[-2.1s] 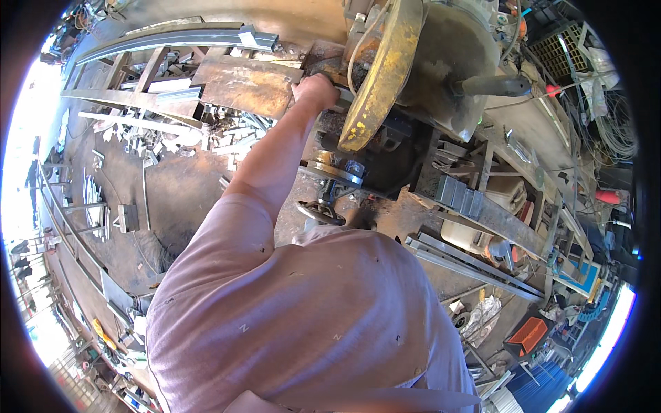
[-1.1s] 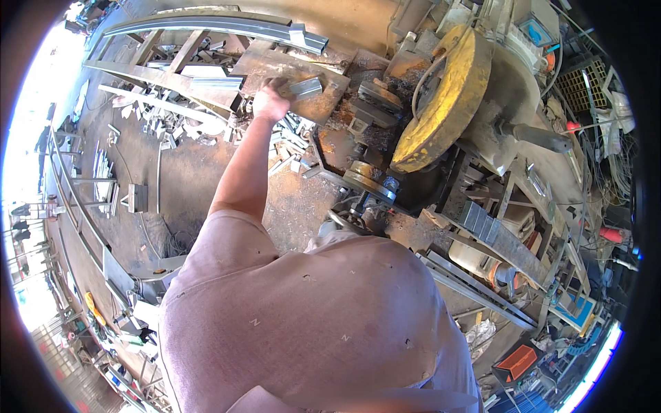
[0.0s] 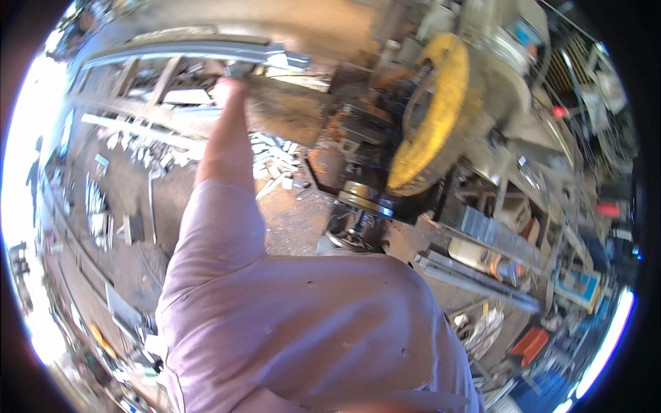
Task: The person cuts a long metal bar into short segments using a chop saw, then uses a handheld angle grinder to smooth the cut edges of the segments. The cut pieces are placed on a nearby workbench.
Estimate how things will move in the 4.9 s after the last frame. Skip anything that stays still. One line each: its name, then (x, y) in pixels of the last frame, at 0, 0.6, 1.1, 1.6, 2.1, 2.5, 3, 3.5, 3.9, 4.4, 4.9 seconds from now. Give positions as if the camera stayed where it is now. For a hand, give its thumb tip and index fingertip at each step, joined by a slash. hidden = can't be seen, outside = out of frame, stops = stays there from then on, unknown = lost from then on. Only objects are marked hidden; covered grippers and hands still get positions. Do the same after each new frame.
bunch of short cut steel segments: (495, 234) (495, 234) (486, 230) (507, 256) (466, 328) (421, 355) (388, 376) (362, 397) (313, 391) (231, 397) (229, 388)
bunch of short cut steel segments: (473, 222) (473, 222) (473, 222) (469, 218) (459, 205) (456, 192) (460, 228) (451, 345) (422, 371) (356, 400) (259, 406)
left hand: (241, 82)/(226, 87) (305, 212)/(299, 215) (367, 248)/(363, 243) (442, 223)/(459, 194) (439, 205)/(454, 183) (441, 192)/(449, 175) (450, 221)/(460, 209) (454, 337)/(452, 334) (426, 361)/(423, 360) (362, 389)/(364, 391) (268, 397)/(264, 402)
right hand: (429, 305)/(434, 302) (466, 250)/(495, 230) (473, 239)/(483, 208) (474, 258)/(495, 239) (440, 319)/(453, 320) (401, 340)/(408, 346) (375, 359)/(376, 366) (358, 379)/(350, 385) (314, 373)/(298, 376) (231, 383)/(216, 387) (227, 372)/(220, 381)

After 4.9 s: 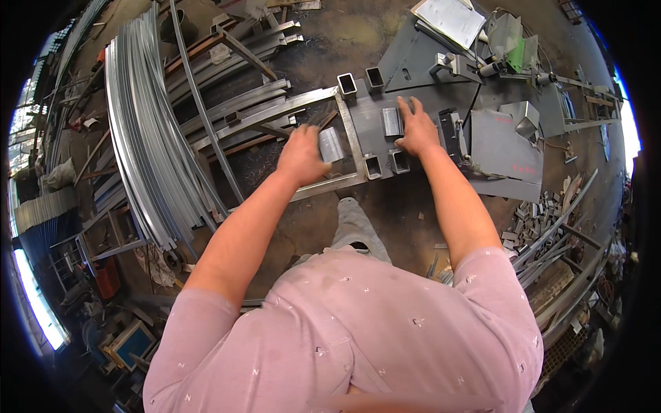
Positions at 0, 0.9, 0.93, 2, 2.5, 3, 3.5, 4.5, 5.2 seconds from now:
bunch of short cut steel segments: (330, 145) (366, 125) (366, 125) hidden hidden hidden hidden hidden hidden
left hand: (325, 162)/(317, 129) (271, 236)/(259, 227) (266, 245)/(255, 239) (313, 328)/(322, 327) (298, 333)/(306, 332) (255, 378)/(259, 380) (251, 388)/(264, 395) stops
right hand: (404, 136)/(401, 102) (383, 206)/(379, 182) (378, 203)/(373, 179) (221, 293)/(218, 287) (206, 310)/(203, 304) (200, 331)/(196, 326) (196, 368)/(195, 372) (201, 390)/(203, 390) (210, 393)/(211, 393)

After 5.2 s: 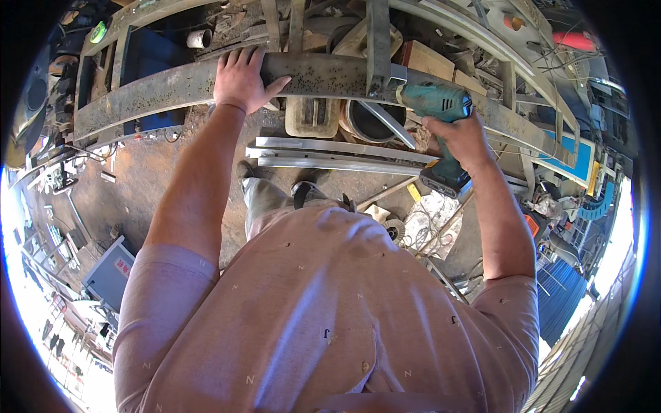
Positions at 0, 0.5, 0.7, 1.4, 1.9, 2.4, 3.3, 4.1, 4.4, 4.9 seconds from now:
teal cordless drill: (439, 107) (437, 98) (434, 90) (438, 94) (438, 96) (436, 100) (429, 87) (431, 97) (431, 97) (418, 88)
right hand: (426, 119)/(429, 113) (426, 113)/(428, 104) (422, 108)/(423, 102) (425, 110)/(427, 105) (424, 113)/(427, 105) (423, 115)/(427, 106) (420, 105)/(424, 100) (418, 111)/(422, 103) (418, 114)/(422, 108) (410, 110)/(415, 104)

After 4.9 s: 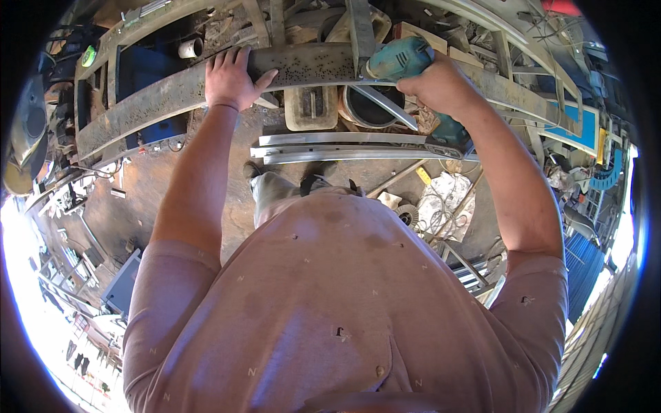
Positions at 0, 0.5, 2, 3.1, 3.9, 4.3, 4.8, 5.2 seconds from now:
teal cordless drill: (405, 64) (414, 61) (428, 245) outside outside outside outside outside
left hand: (271, 71)/(244, 45) (273, 71)/(246, 44) (343, 80)/(346, 71) (265, 51)/(237, 51) (266, 58)/(237, 56) stops
right hand: (400, 87)/(405, 80) (408, 83)/(415, 83) (415, 252)/(424, 243) outside outside outside outside outside

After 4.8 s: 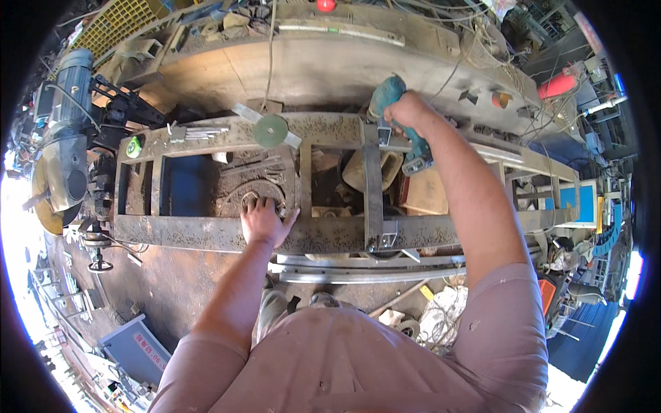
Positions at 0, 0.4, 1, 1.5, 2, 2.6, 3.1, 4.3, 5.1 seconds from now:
teal cordless drill: (391, 101) (384, 93) (391, 96) (388, 94) (389, 95) (387, 92) (389, 91) (395, 99) (328, 196)
right hand: (385, 116)/(390, 120) (379, 111)/(385, 117) (383, 112)/(386, 113) (382, 111)/(387, 114) (383, 112)/(387, 115) (381, 111)/(384, 113) (381, 110)/(384, 112) (388, 117)/(393, 118) (323, 215)/(321, 209)

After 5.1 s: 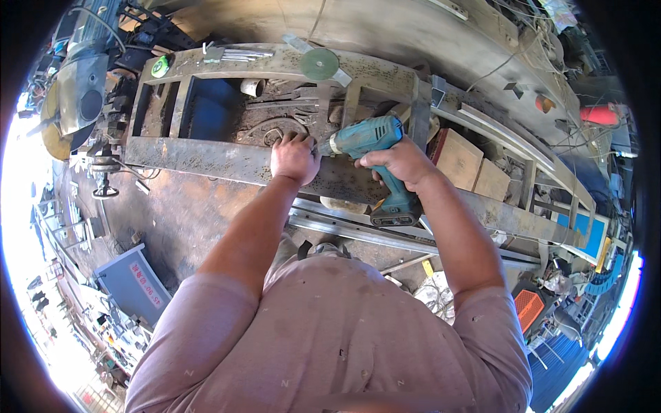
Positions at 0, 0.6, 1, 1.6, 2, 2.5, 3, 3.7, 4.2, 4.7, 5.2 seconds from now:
teal cordless drill: (372, 142) (463, 75) (455, 70) (456, 70) (457, 72) (457, 72) (449, 59) (466, 66) (475, 197) (459, 211) (465, 206)
right hand: (364, 160)/(361, 155) (453, 87)/(456, 90) (445, 87)/(449, 90) (446, 87)/(448, 90) (446, 87)/(449, 91) (446, 87)/(448, 91) (441, 77)/(443, 79) (456, 83)/(459, 85) (470, 215)/(486, 180) (462, 231)/(471, 194) (397, 152)/(423, 150)

